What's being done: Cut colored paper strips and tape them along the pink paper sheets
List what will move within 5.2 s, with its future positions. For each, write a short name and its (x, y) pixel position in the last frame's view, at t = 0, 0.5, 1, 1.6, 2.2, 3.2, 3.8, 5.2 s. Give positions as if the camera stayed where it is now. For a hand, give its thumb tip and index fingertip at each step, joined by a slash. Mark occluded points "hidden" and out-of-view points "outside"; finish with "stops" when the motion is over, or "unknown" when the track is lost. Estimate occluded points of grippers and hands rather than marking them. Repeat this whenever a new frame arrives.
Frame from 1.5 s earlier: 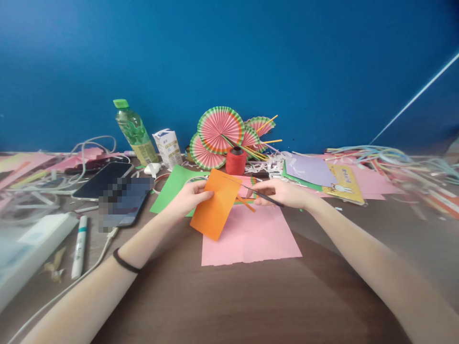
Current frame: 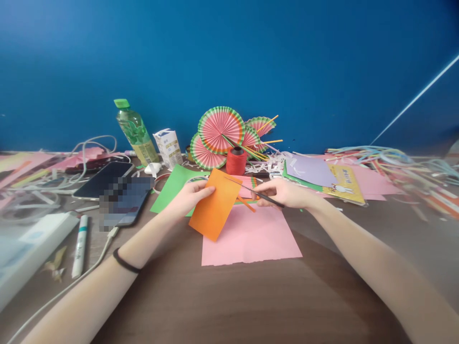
orange paper sheet: (215, 205) (214, 208) (220, 217) (220, 219) (220, 220) (190, 209) (179, 203) (179, 203)
black-handled scissors: (260, 194) (258, 195) (254, 196) (253, 196) (253, 196) (259, 211) (258, 216) (285, 179)
large pink sheet with striped edge: (250, 235) (250, 235) (250, 235) (250, 235) (250, 235) (250, 235) (249, 236) (252, 252)
left hand: (217, 188)/(220, 191) (219, 188)/(220, 191) (227, 195)/(229, 199) (227, 195)/(230, 200) (227, 196)/(229, 200) (202, 187)/(206, 186) (225, 200)/(230, 210) (217, 203)/(216, 206)
right hand: (256, 206)/(255, 205) (255, 207)/(253, 206) (252, 210)/(251, 209) (251, 211)/(249, 209) (252, 210)/(249, 209) (256, 222)/(244, 214) (256, 232)/(240, 215) (247, 204)/(260, 204)

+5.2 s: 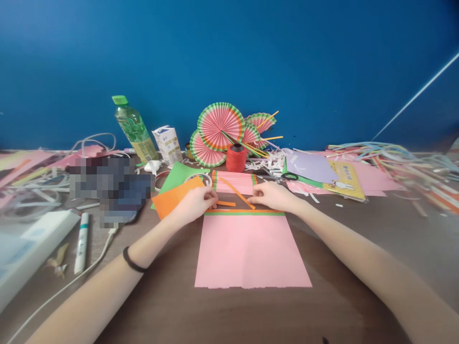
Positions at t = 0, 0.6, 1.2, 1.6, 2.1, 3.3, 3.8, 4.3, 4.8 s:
long orange paper strip: (237, 193) (252, 198) (259, 204) stops
left hand: (217, 199)/(216, 203) (216, 197)/(220, 200) (237, 225)/(231, 206) stops
right hand: (247, 200)/(260, 201) (262, 203)/(274, 203) (270, 208)/(277, 203) (261, 207)/(273, 200) stops

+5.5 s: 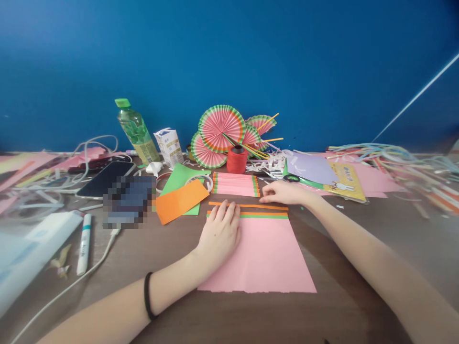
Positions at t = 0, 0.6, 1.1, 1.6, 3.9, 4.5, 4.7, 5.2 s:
left hand: (237, 225)/(238, 208) (236, 225)/(242, 210) (238, 226)/(248, 213) (237, 230)/(249, 220) (231, 152)/(252, 158) (225, 194)/(229, 198) (227, 193)/(231, 197) (237, 182)/(240, 184)
right hand: (258, 201)/(273, 201) (258, 200)/(274, 200) (257, 198)/(273, 199) (257, 192)/(271, 201) (263, 180)/(272, 193) (281, 205)/(288, 201) (282, 207)/(286, 203) (282, 206)/(281, 205)

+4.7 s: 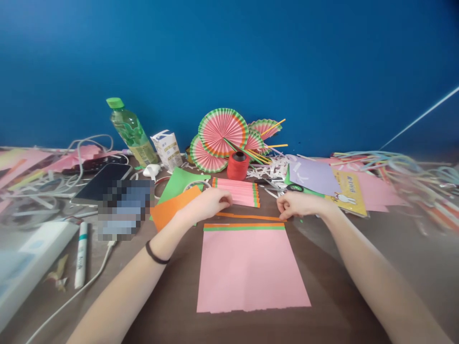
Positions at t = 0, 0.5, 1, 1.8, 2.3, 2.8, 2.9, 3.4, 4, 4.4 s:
black-handled scissors: (288, 187) (288, 187) (288, 187) (288, 187) (288, 187) (287, 194) (287, 194) (291, 184) (277, 189) (268, 188)
long orange paper strip: (260, 218) (257, 217) (264, 227) (242, 203) (241, 201) (241, 195) (241, 195) (233, 192) (234, 191) (237, 194)
left hand: (227, 204)/(231, 208) (238, 195)/(241, 197) (261, 212)/(262, 212) (249, 198)/(252, 197) (249, 195)/(249, 198) (249, 191)/(246, 196) (249, 190)/(246, 195) (244, 185)/(241, 185) (244, 181)/(243, 182) (247, 183)/(246, 184)

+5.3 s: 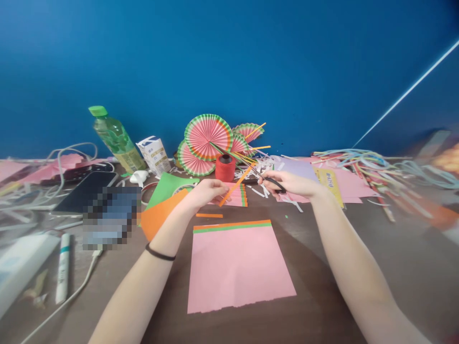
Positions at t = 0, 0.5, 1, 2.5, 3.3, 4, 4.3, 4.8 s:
black-handled scissors: (267, 180) (279, 177) (285, 192) stops
long orange paper strip: (237, 184) (228, 195) (236, 210) (237, 213) stops
left hand: (233, 189)/(229, 193) (228, 196)/(223, 201) (229, 209)/(227, 213) (214, 217)/(210, 217) (213, 218)/(209, 218) (213, 217)/(209, 217) (214, 217)/(209, 217) (175, 189)/(174, 189)
right hand: (266, 186)/(262, 186) (272, 180)/(272, 182) (288, 192)/(287, 190) (257, 215)/(266, 211) (257, 215)/(266, 211) (255, 214)/(266, 212) (255, 215)/(266, 212) (254, 206)/(266, 208)

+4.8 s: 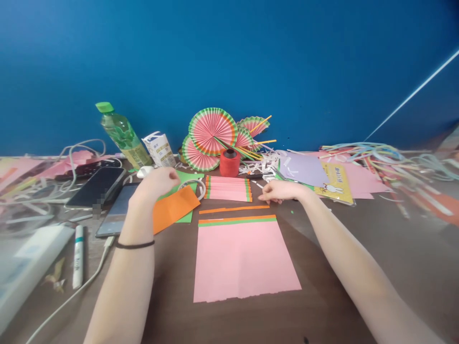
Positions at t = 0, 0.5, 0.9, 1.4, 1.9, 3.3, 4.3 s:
white tape roll: (192, 188) (191, 184) (196, 158) (226, 190) (230, 179) (227, 183) (193, 187)
left hand: (179, 183)/(179, 184) (182, 177)/(184, 176) (184, 162)/(184, 159) (224, 190)/(223, 189) (237, 192)/(238, 192) (227, 187)/(237, 189) (197, 194)/(200, 192)
right hand: (259, 200)/(270, 203) (255, 189)/(263, 194) (250, 179)/(252, 184) (241, 182)/(232, 174) (247, 174)/(240, 162) (240, 183)/(244, 185) (240, 187)/(241, 183)

